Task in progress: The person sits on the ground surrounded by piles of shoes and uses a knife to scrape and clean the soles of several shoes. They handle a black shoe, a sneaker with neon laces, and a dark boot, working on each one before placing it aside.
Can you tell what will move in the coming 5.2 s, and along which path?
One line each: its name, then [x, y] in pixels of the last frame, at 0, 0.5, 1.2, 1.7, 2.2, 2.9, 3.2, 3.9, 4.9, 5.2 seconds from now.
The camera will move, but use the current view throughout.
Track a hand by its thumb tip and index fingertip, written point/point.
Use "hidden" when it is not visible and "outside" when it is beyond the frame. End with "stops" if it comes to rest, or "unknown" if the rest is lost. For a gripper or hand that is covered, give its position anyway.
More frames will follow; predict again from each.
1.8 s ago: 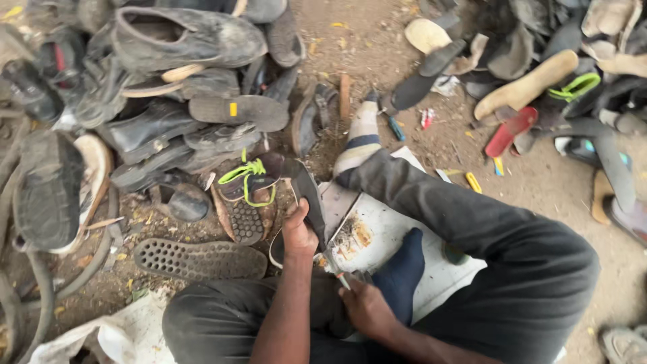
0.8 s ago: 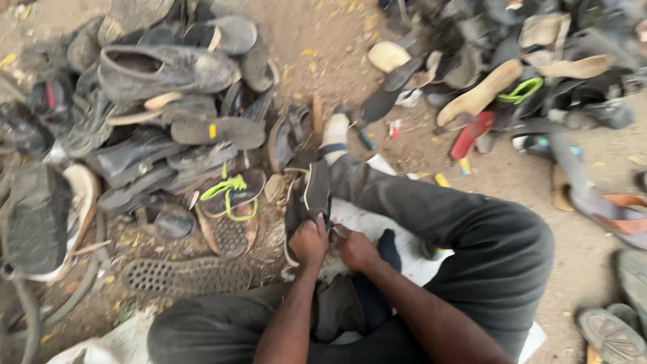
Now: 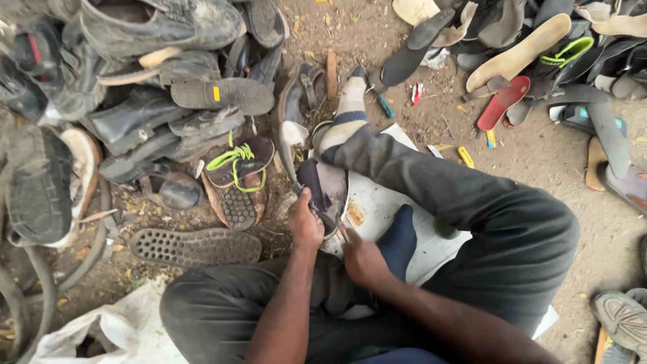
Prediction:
knife with orange-tipped handle: [343, 233] [342, 259] [339, 172] [320, 183] [327, 206] [313, 209] [334, 233] [325, 232] [367, 270] [343, 225]
black shoe upper with pale lining: [311, 182] [310, 178] [282, 165] [281, 195] [287, 206] [278, 247] [292, 262] [301, 295] [311, 323] [251, 236]
white-edged shoe sole with beige footbed: [334, 187] [335, 183] [314, 186] stops
left hand: [304, 191]/[306, 206] [299, 188]/[310, 183] [306, 170]/[296, 166] [302, 177]/[296, 177] [296, 180]/[288, 181] [307, 227]/[291, 235] [314, 248]/[303, 256] [317, 293]/[313, 286] [287, 348]/[277, 335] [274, 231]/[248, 221]
right hand: [343, 252]/[346, 243] [339, 269]/[338, 263] [347, 187]/[345, 172] [328, 200]/[326, 183] [334, 217]/[329, 200] [317, 213]/[311, 202] [346, 246]/[341, 227] [341, 245]/[330, 225] [395, 291]/[370, 264] [351, 233]/[348, 225]

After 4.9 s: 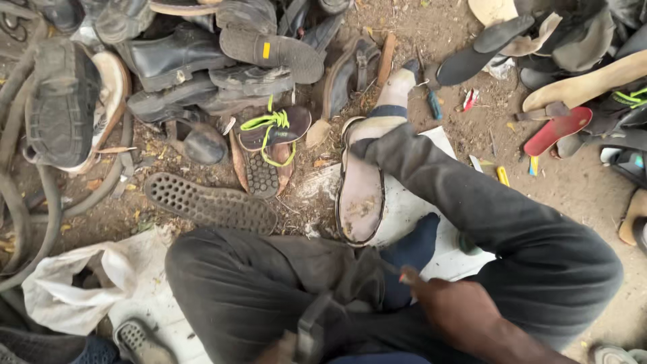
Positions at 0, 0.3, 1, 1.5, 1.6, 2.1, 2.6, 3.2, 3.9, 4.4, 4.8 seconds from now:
knife with orange-tipped handle: [396, 271] [377, 220] [378, 213] [377, 211] [388, 195] [413, 180] [377, 190] [370, 192] [364, 207] hidden hidden
black shoe upper with pale lining: [329, 308] [286, 211] [292, 181] outside outside hidden hidden hidden hidden hidden hidden
white-edged shoe sole with beige footbed: [361, 184] [361, 184] [361, 184] [361, 184] [367, 190] [276, 215] hidden hidden hidden hidden hidden
black honeycomb tread sole: [262, 174] [262, 174] [262, 174] [262, 174] [262, 174] [262, 174] [262, 174] [262, 174] [276, 183] [346, 199] [324, 156]
worn tan shoe midsole: [261, 167] [261, 167] [261, 167] [261, 167] [261, 167] [261, 167] [261, 167] [261, 167] [279, 187] [356, 192] [318, 164]
dark sneaker upper with neon laces: [273, 126] [273, 126] [273, 126] [273, 126] [273, 126] [273, 126] [273, 126] [273, 126] [281, 126] [301, 133] [301, 133]
left hand: [303, 327]/[295, 313] [310, 211]/[287, 196] [302, 184]/[292, 175] [448, 104]/[442, 68] [373, 124]/[348, 109] [252, 228]/[252, 224] [175, 177]/[163, 181] outside [291, 197]/[263, 197] [289, 166]/[294, 161] [318, 176]/[311, 164]
right hand: [422, 299]/[400, 266] [384, 230]/[381, 220] [384, 229]/[379, 222] [380, 216]/[379, 201] [390, 212]/[391, 198] [416, 204]/[415, 192] [386, 207]/[387, 191] [376, 208]/[377, 192] [338, 214]/[333, 206] [384, 227]/[375, 210] [338, 188]/[352, 149]

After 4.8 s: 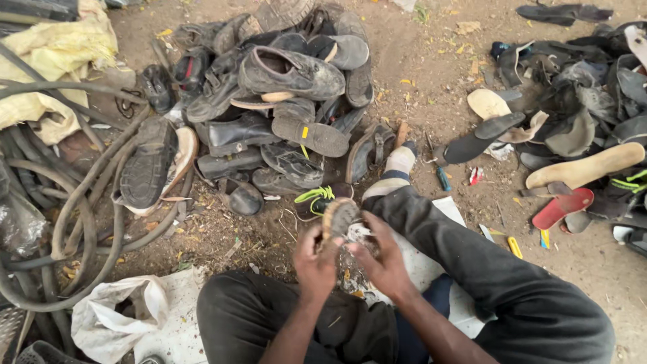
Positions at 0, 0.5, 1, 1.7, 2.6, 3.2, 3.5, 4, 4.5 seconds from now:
knife with orange-tipped handle: hidden hidden [385, 267] [385, 267] [385, 267] [385, 267] [377, 256] [406, 228] [410, 243]
black honeycomb tread sole: [342, 217] [358, 241] [395, 219] hidden hidden hidden hidden hidden hidden
worn tan shoe midsole: [337, 224] [352, 248] [346, 274] [332, 268] [367, 307] [556, 137] [626, 41] stops
dark leather strapped shoe: [369, 152] [369, 152] [369, 152] [369, 152] [369, 152] [369, 152] [373, 148] [353, 238] [353, 243]
left hand: [336, 235]/[330, 225] [355, 237]/[348, 247] [321, 299]/[325, 300] [318, 291]/[319, 288] [350, 285]/[343, 285] [300, 211]/[297, 208] [364, 177]/[348, 171] [372, 278]/[370, 288] [342, 254]/[342, 248]
right hand: [352, 247]/[366, 214] [365, 249]/[356, 235] [433, 189]/[423, 214] [365, 254]/[364, 234] [410, 263]/[404, 244] [524, 209]/[524, 196] [381, 286]/[391, 277] [404, 261]/[408, 257] [406, 254]/[407, 239]

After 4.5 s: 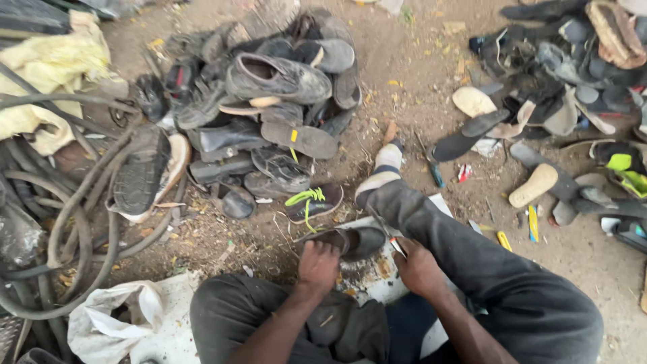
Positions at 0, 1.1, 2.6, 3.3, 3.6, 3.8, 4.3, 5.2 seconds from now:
knife with orange-tipped handle: [393, 241] [368, 249] [353, 273] [364, 277] [357, 282] [349, 290] [347, 281] [401, 283]
dark leather strapped shoe: [344, 244] [349, 228] [350, 236] [362, 239] [361, 242] [358, 240] [352, 237] [376, 242]
left hand: [334, 256]/[334, 250] [357, 246]/[350, 241] [350, 256]/[342, 253] [362, 250]/[360, 255] [357, 253]/[357, 256] [352, 246]/[353, 247] [334, 251]/[336, 246] [391, 256]/[381, 254]
right hand: [396, 253]/[397, 238] [377, 278]/[378, 258] [344, 287]/[346, 284] [350, 295]/[345, 301] [343, 301]/[339, 303] [332, 302]/[329, 305] [339, 308]/[339, 314] [393, 292]/[394, 287]

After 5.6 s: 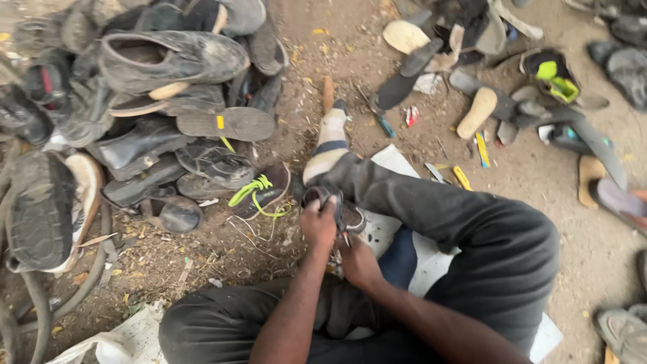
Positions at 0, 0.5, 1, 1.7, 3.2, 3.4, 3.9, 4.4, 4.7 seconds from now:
knife with orange-tipped handle: [346, 239] [341, 234] [330, 216] [336, 239] [340, 262] [342, 244] [340, 252] [332, 256] [308, 209]
dark leather strapped shoe: [332, 209] [332, 208] [307, 221] [299, 226] [297, 211] [293, 201] [294, 209] [274, 215] [277, 209]
left hand: [332, 199]/[327, 206] [338, 221]/[330, 207] [318, 208]/[309, 215] [304, 208]/[300, 214] [324, 246]/[310, 238] [326, 222]/[315, 218] [318, 222]/[317, 220] [305, 228]/[290, 228] [308, 222]/[295, 228]
right hand: [344, 252]/[346, 250] [335, 239]/[337, 237] [332, 223]/[333, 216] [343, 249]/[345, 236] [338, 270]/[341, 265] [341, 250]/[345, 246] [341, 267]/[343, 264] [338, 273]/[339, 255] [321, 224]/[319, 211]

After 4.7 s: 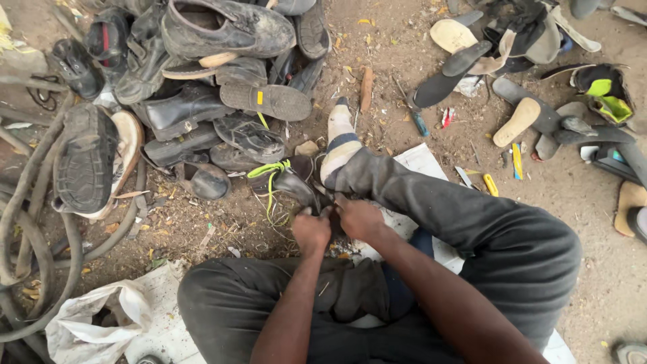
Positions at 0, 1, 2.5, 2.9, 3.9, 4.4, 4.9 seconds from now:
knife with orange-tipped handle: [330, 196] hidden [356, 240] [348, 226] [353, 246] [358, 234] [344, 232]
dark leather strapped shoe: [299, 192] [303, 229] [304, 203] [299, 180] [579, 55] hidden hidden
dark brown shoe sole: [332, 207] [332, 207] [332, 207] [332, 207] [294, 232] [280, 241] hidden
left hand: [328, 210]/[314, 214] [317, 241]/[311, 243] [335, 224]/[321, 211] [326, 194]/[316, 187] [400, 124]/[376, 98] [265, 244]/[259, 247] [195, 230]/[179, 220]
right hand: [341, 213]/[340, 200] [353, 253]/[352, 251] [366, 252]/[368, 248] [356, 239]/[358, 232] [362, 259]/[361, 248] [361, 248]/[361, 241] [353, 243]/[352, 234]

